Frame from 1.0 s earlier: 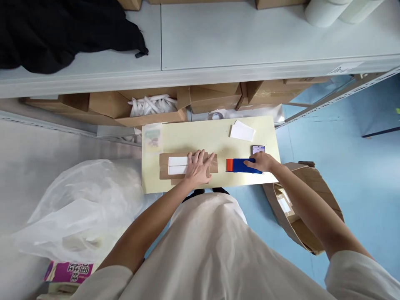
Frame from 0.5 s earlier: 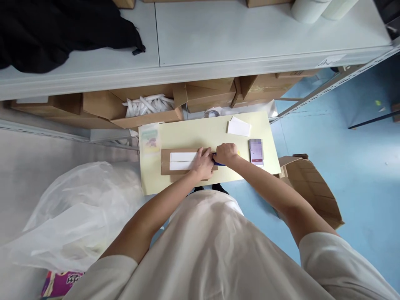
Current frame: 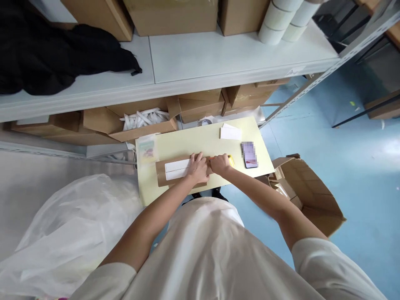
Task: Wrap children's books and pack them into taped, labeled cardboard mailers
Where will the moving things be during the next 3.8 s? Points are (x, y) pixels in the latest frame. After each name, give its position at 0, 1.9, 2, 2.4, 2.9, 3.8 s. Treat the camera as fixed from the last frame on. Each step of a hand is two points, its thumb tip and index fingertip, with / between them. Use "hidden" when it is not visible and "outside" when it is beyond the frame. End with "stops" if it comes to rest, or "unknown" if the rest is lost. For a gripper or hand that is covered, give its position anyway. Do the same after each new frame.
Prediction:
small brown cardboard box: (182, 170) (188, 162) (190, 163) (190, 162) (189, 167) (190, 156)
left hand: (209, 174)/(208, 167) (163, 166)/(170, 164) (160, 170)/(166, 166) (172, 186)/(168, 180) (155, 166)/(157, 167) (177, 163)/(165, 162)
right hand: (211, 162)/(214, 165) (209, 158)/(208, 153) (213, 162)/(212, 155) (211, 183)/(214, 170) (222, 159)/(222, 151) (207, 155)/(215, 152)

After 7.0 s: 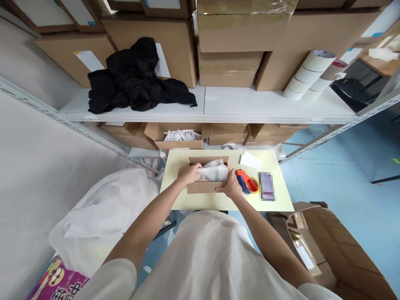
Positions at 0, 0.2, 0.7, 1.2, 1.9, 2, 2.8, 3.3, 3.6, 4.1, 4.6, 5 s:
small brown cardboard box: (208, 176) (208, 176) (208, 174) (208, 175) (208, 171) (209, 171) (208, 173) (207, 172) (210, 172) (210, 173) (204, 179) (200, 181)
blue and orange tape dispenser: (246, 182) (246, 182) (246, 182) (246, 182) (246, 182) (246, 182) (246, 182) (246, 182) (246, 182) (247, 180) (218, 170) (216, 173)
left hand: (196, 174)/(201, 170) (198, 177)/(205, 170) (182, 180)/(175, 174) (195, 183)/(193, 173) (193, 184)/(196, 178) (193, 181)/(194, 178) (193, 176)/(187, 173) (196, 177)/(195, 168) (207, 184)/(206, 172) (206, 185)/(205, 173) (199, 191)/(202, 178) (198, 179)/(198, 172)
right hand: (218, 188)/(233, 169) (217, 188)/(232, 169) (232, 178)/(242, 169) (225, 178)/(226, 171) (224, 183)/(222, 178) (225, 179)/(223, 177) (225, 176)/(221, 166) (221, 179)/(219, 169) (221, 180)/(220, 170) (243, 187)/(245, 185) (223, 162)/(231, 171) (217, 168)/(227, 174)

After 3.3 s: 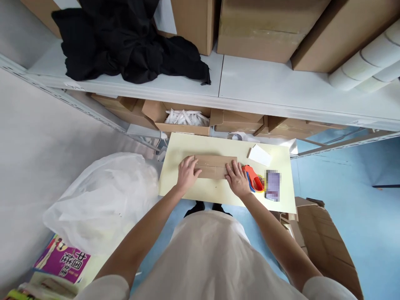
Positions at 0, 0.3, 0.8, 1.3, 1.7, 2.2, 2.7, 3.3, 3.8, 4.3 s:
small brown cardboard box: (212, 167) (216, 167) (216, 167) (209, 174) (205, 179) (205, 181) (205, 181) (205, 181) (209, 177) (212, 171)
blue and orange tape dispenser: (253, 179) (253, 179) (253, 178) (227, 170) (224, 172) (221, 174) (216, 174) (216, 175) (228, 176) (248, 175)
left hand: (200, 170)/(199, 161) (211, 179)/(211, 166) (210, 180)/(210, 166) (202, 186)/(206, 172) (202, 175)/(203, 166) (205, 169)/(205, 171) (182, 168)/(181, 171) (190, 178)/(186, 161) (198, 187)/(202, 159) (197, 184)/(200, 157)
right hand: (227, 176)/(226, 164) (228, 177)/(228, 165) (249, 185)/(251, 182) (235, 162)/(243, 173) (226, 167)/(236, 174) (223, 170)/(235, 177) (217, 170)/(227, 177) (216, 171)/(226, 178) (227, 171)/(239, 178) (249, 171)/(258, 177)

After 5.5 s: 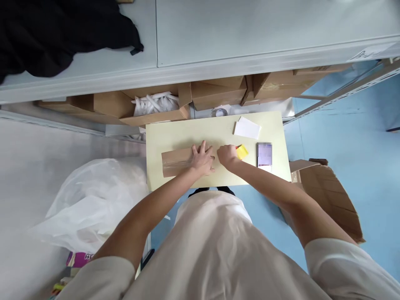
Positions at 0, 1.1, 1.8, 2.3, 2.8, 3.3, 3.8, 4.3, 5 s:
small brown cardboard box: (186, 161) (182, 166) (178, 164) (178, 157) (181, 155) (188, 155) (191, 159) (190, 159) (179, 166)
blue and orange tape dispenser: (237, 152) (238, 156) (238, 156) (238, 156) (238, 154) (230, 157) (226, 161) (224, 162) (215, 181)
left hand: (215, 171)/(213, 162) (176, 179)/(166, 161) (171, 164)/(169, 156) (169, 162)/(163, 150) (201, 166)/(200, 141) (203, 165)/(196, 144) (219, 147)/(216, 147) (210, 145)/(206, 147) (200, 156)/(195, 154)
right hand: (219, 157)/(221, 156) (207, 175)/(210, 157) (201, 165)/(204, 154) (203, 167)/(208, 155) (232, 163)/(237, 159) (234, 163)/(236, 165) (232, 165)/(233, 168) (230, 157)/(225, 167) (217, 174)/(213, 180)

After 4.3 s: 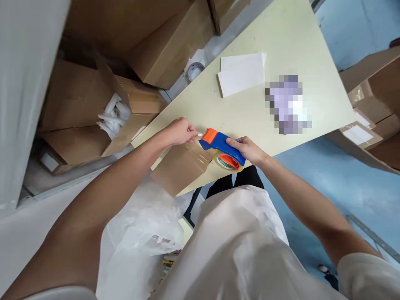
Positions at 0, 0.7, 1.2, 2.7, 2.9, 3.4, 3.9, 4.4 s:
small brown cardboard box: (181, 165) (179, 171) (179, 177) (172, 156) (172, 158) (169, 153) (168, 161) (170, 161)
blue and orange tape dispenser: (224, 149) (226, 172) (223, 175) (205, 132) (228, 167) (210, 135) (204, 136) (218, 165)
left hand: (196, 134)/(192, 138) (194, 149)/(189, 149) (190, 177)/(195, 160) (186, 142)/(174, 119) (186, 142)/(173, 119) (173, 150)/(144, 140) (183, 155)/(159, 132) (179, 151)/(153, 134)
right hand: (228, 140)/(229, 152) (225, 162)/(224, 170) (223, 165)/(220, 170) (211, 143)/(202, 120) (237, 174)/(223, 154) (217, 147)/(207, 126) (204, 135)/(200, 130) (227, 176)/(219, 153)

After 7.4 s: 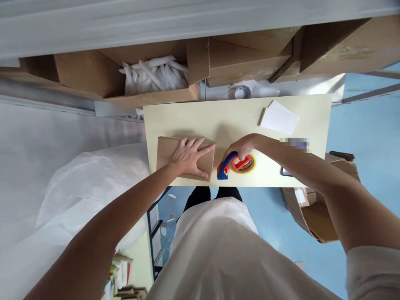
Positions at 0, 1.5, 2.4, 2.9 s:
small brown cardboard box: (186, 157) (195, 159) (197, 162) (213, 159)
left hand: (207, 178)/(213, 147) (190, 167)/(172, 142) (178, 172)/(177, 160) (190, 165)/(190, 159)

